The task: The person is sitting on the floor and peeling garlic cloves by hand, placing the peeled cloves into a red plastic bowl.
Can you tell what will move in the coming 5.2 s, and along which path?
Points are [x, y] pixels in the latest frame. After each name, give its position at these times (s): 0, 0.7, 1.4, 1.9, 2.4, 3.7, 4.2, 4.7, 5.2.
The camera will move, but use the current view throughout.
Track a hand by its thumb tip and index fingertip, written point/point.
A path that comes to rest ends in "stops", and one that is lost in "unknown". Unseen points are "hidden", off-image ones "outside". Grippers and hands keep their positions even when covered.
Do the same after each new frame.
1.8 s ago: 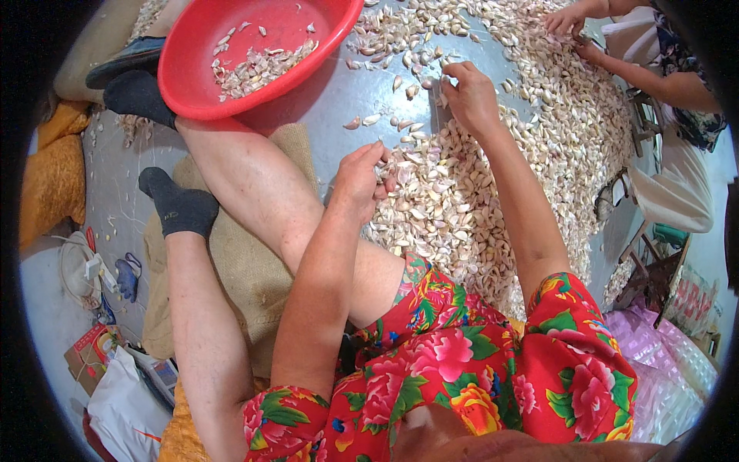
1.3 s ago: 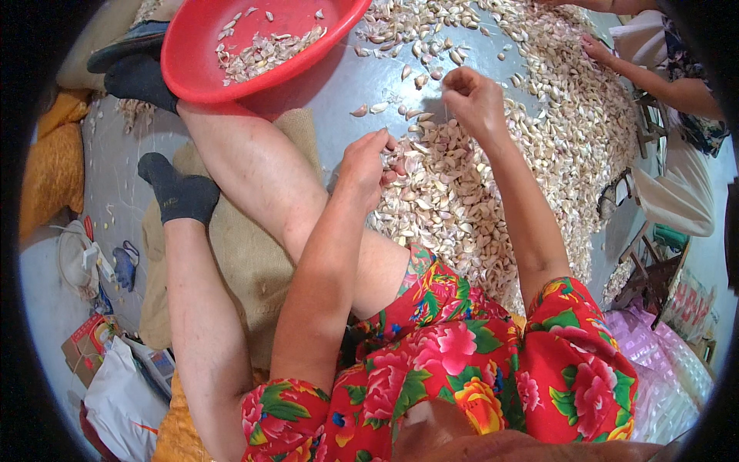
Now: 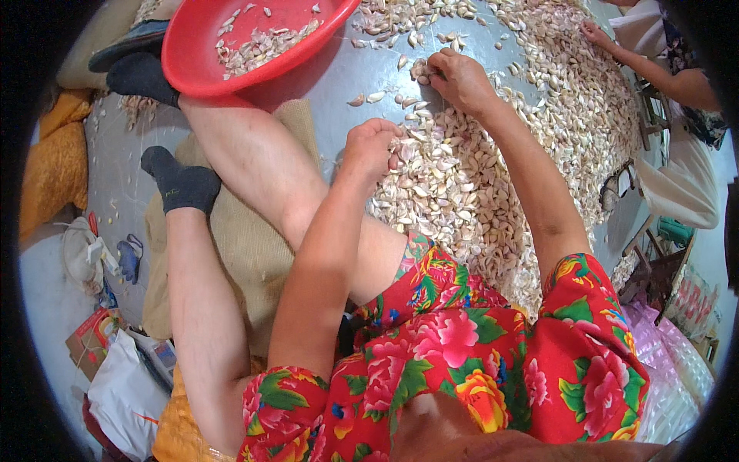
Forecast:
garlic clove: [430, 72] [419, 173] [434, 202] [434, 208] [439, 200] [436, 190] [436, 195] [463, 169] [459, 65]
handful of garlic bits and skins: hidden hidden hidden hidden hidden [419, 212] [418, 214] [404, 202] [407, 195]
left hand: [395, 129]/[401, 133] [412, 170]/[420, 161] [428, 208]/[433, 194] [431, 216]/[440, 199] [434, 214]/[437, 190] [427, 189]/[429, 184] [427, 187]/[433, 184] [405, 174]/[412, 179] [390, 151]/[399, 185]
right hand: [433, 75]/[432, 66] [432, 176]/[424, 163] [443, 204]/[441, 191] [442, 206]/[444, 182] [444, 204]/[452, 176] [450, 199]/[446, 176] [446, 197]/[442, 185] [465, 177]/[457, 166] [452, 67]/[450, 60]

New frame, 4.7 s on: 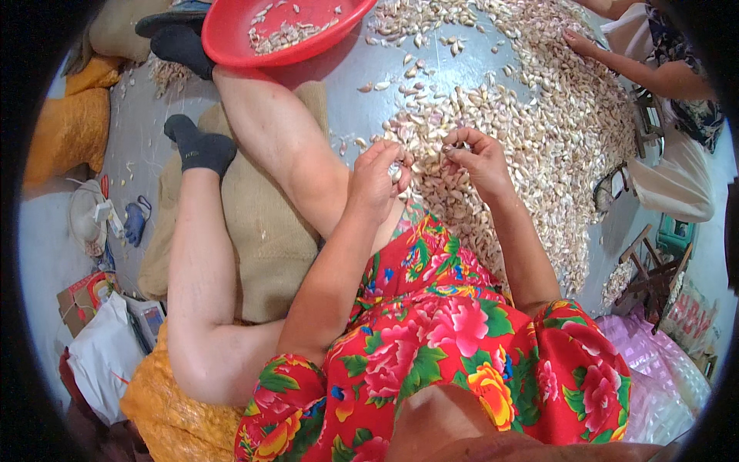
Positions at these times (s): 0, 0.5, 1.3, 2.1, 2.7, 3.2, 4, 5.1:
garlic clove: [450, 148] [451, 62] hidden hidden hidden hidden hidden hidden
garlic clove: hidden hidden [433, 86] [427, 141] [412, 151] hidden hidden hidden
garlic clove: hidden hidden hidden hidden hidden hidden [427, 74] [424, 120]
handful of garlic bits and skins: [395, 171] [398, 165] [399, 135] [404, 155] [407, 171] [407, 169] [413, 172] hidden
left hand: [398, 146]/[403, 152] [385, 125]/[391, 156] [403, 132]/[407, 127] [426, 149]/[419, 152] [404, 128]/[421, 150] [403, 133]/[406, 156] [412, 134]/[416, 157] [412, 128]/[415, 119]
right hand: [451, 155]/[445, 145] [444, 64]/[444, 58] [432, 89]/[428, 81] [436, 143]/[429, 135] [423, 149]/[422, 141] [453, 44]/[456, 36] [441, 74]/[442, 73] [430, 122]/[424, 120]

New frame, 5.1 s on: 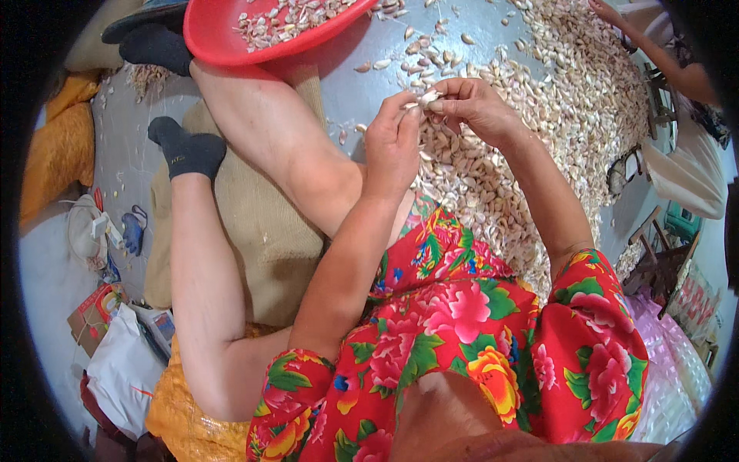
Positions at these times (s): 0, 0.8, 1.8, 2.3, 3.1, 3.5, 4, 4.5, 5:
garlic clove: [428, 99] [428, 113] [427, 120] [443, 102] [435, 108] [438, 120] [454, 113] [398, 128] hidden
left hand: [416, 110]/[419, 99] [421, 119]/[423, 115] [427, 127]/[429, 132] [433, 136]/[434, 140] [431, 118]/[432, 116] [438, 127]/[440, 127] [426, 124]/[427, 122] [383, 104]/[412, 117] [412, 107]/[413, 131]
right hand: [435, 102]/[429, 99] [433, 119]/[427, 113] [431, 135]/[432, 108] [450, 112]/[452, 105] [436, 104]/[434, 101] [440, 117]/[438, 118] [455, 111]/[455, 110] [408, 132]/[405, 126] [395, 4]/[393, 5]

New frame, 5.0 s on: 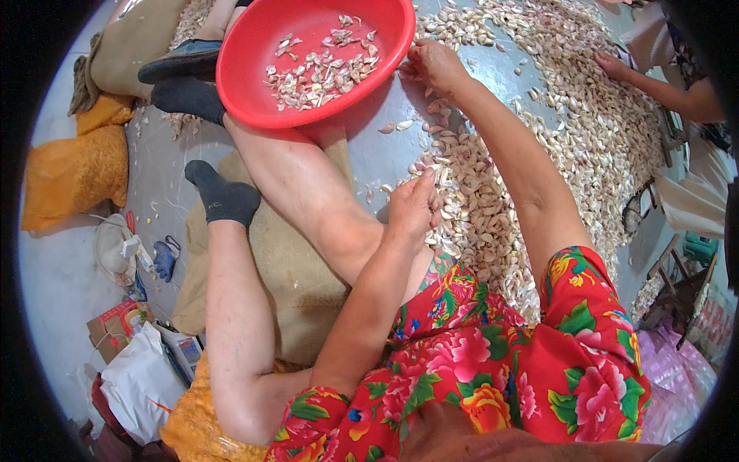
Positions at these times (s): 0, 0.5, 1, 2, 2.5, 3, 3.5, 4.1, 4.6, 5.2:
garlic clove: [411, 58] [432, 123] [443, 179] [453, 182] [444, 182] [445, 189] [447, 192] [446, 199] [462, 198] hidden
handful of garlic bits and skins: hidden hidden hidden [434, 212] [435, 218] [429, 224] [434, 217] [427, 227] [413, 222] [418, 209]
left hand: [430, 169]/[431, 192] [420, 167]/[428, 168] [444, 183]/[447, 186] [440, 185]/[443, 192] [446, 189]/[452, 189] [439, 191]/[450, 199] [443, 191]/[448, 207] [442, 194]/[443, 208] [420, 184]/[425, 199] [417, 177]/[425, 195]
right hand: [412, 59]/[410, 60] [437, 128]/[437, 122] [454, 186]/[450, 172] [459, 182]/[458, 176] [448, 183]/[449, 182] [451, 187]/[450, 187] [453, 193]/[449, 183] [455, 211]/[451, 191] [470, 202]/[469, 194] [474, 186]/[472, 174]

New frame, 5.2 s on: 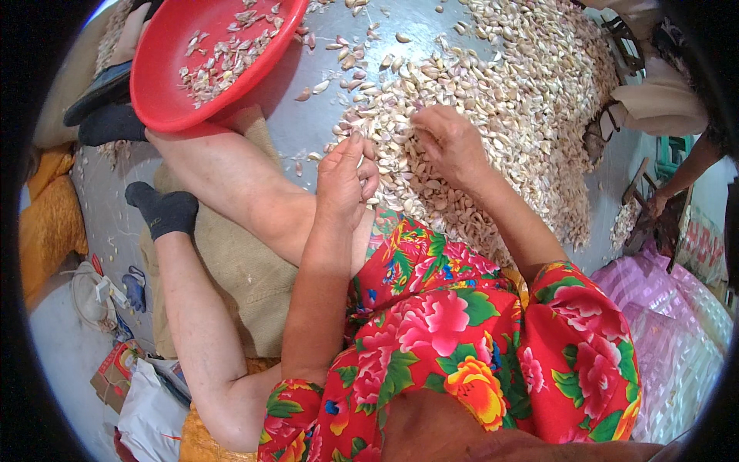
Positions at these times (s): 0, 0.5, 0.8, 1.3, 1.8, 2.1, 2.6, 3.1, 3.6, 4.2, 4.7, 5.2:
garlic clove: hidden hidden hidden [435, 56] [358, 94] [324, 113] [324, 118] [344, 100] hidden hidden hidden hidden
handful of garlic bits and skins: [363, 169] [267, 114] hidden hidden hidden hidden hidden hidden hidden hidden hidden hidden
left hand: [355, 134]/[367, 152] [236, 80]/[255, 89] [175, 30]/[171, 37] [268, 118]/[275, 127] [320, 115]/[327, 107] [318, 116]/[320, 109] [319, 114]/[320, 112] [314, 112]/[321, 108] [310, 109]/[315, 106] [301, 111]/[307, 111] stops
right hand: [422, 133]/[417, 120] [420, 139]/[420, 118] [411, 138]/[411, 119] [435, 58]/[437, 52] [363, 93]/[362, 88] [329, 108]/[326, 105] [329, 120]/[324, 114] [353, 103]/[344, 94] [351, 39]/[347, 36] [350, 6]/outside [348, 70]/[344, 26] [407, 80]/[410, 73]

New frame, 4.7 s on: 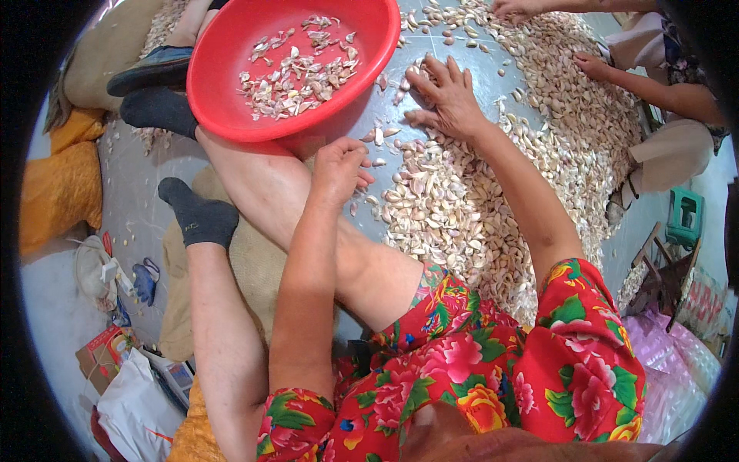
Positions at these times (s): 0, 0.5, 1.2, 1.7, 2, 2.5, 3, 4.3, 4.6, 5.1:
garlic clove: hidden hidden [399, 145] [393, 158] [396, 162] [397, 162] [413, 153] hidden hidden hidden
garlic clove: hidden hidden hidden hidden hidden hidden hidden hidden [417, 99] [400, 147]
left hand: [363, 149]/[368, 150] [363, 150]/[369, 151] [384, 147]/[388, 146] [390, 152]/[395, 157] [388, 151]/[393, 155] [384, 153]/[389, 158] [379, 151]/[384, 152] [377, 151]/[380, 155] [377, 148]/[379, 155] [391, 151]/[394, 146]
right hand: [407, 118]/[409, 75] [460, 138]/[462, 131] [411, 138]/[411, 115] [400, 160]/[397, 139] [404, 157]/[403, 138] [401, 163]/[399, 152] [419, 165]/[415, 154] [467, 117]/[465, 109] [425, 107]/[417, 95] [402, 155]/[406, 152]

